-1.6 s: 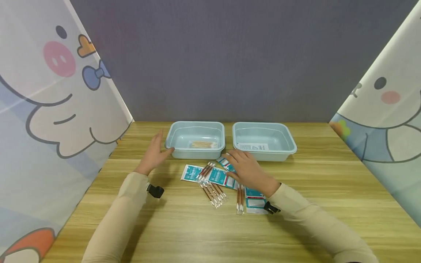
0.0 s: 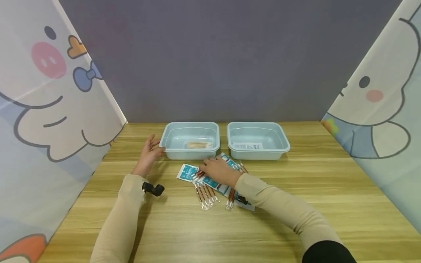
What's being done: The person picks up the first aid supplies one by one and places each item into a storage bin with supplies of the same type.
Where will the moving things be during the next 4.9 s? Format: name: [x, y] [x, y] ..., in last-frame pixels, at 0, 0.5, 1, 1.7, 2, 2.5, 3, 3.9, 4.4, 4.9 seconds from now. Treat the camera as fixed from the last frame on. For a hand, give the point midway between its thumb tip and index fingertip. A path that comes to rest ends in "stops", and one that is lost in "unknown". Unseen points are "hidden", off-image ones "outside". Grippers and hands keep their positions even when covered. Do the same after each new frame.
clear pack of brown cotton swabs: [199, 175] [198, 175] [200, 168] [198, 147] [196, 141] [190, 130] [192, 138] [197, 145] stops
right hand: [201, 176] [203, 176] [203, 171] [202, 150] [199, 140] [189, 132] [190, 139] [193, 141] [189, 139] [189, 141]

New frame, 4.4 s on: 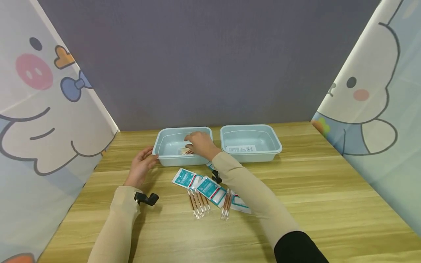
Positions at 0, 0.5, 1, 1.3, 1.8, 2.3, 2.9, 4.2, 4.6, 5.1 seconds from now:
clear pack of brown cotton swabs: [227, 202] [227, 202] [227, 202] [227, 202] [227, 202] [227, 202] [225, 204] [215, 175] [206, 161] [195, 144]
right hand: [182, 145] [182, 147] [196, 159] [205, 169] [218, 183] [225, 196] [226, 202] [216, 172] [209, 158] [200, 140]

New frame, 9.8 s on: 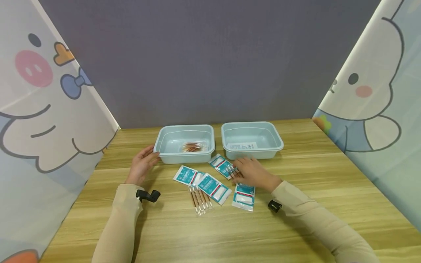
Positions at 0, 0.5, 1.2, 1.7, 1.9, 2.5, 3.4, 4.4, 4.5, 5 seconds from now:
clear pack of brown cotton swabs: [236, 173] [237, 174] [238, 171] [240, 172] [240, 172] [239, 167] [223, 157] [205, 138] [203, 135] [200, 131]
right hand: [233, 178] [237, 185] [240, 181] [242, 178] [243, 177] [242, 171] [224, 161] [205, 139] [203, 137] [200, 132]

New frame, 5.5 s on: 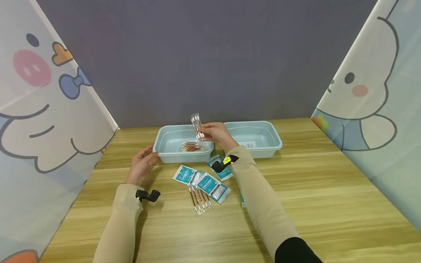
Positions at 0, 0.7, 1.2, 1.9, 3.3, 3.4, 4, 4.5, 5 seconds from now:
clear pack of brown cotton swabs: [198, 127] [195, 134] [193, 141] [190, 145] stops
right hand: [197, 128] [193, 133] [191, 140] [192, 139] [195, 158] [195, 160] [198, 185] [196, 194] [196, 200]

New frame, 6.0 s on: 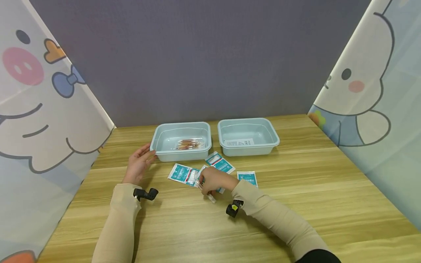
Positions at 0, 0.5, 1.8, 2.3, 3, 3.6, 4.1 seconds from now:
wide clear pack of brown cotton swabs: [206, 191] [205, 190] [199, 166] [192, 155] [188, 141] stops
right hand: [200, 193] [205, 194] [197, 168] [191, 156] [185, 139] [187, 136] [186, 140]

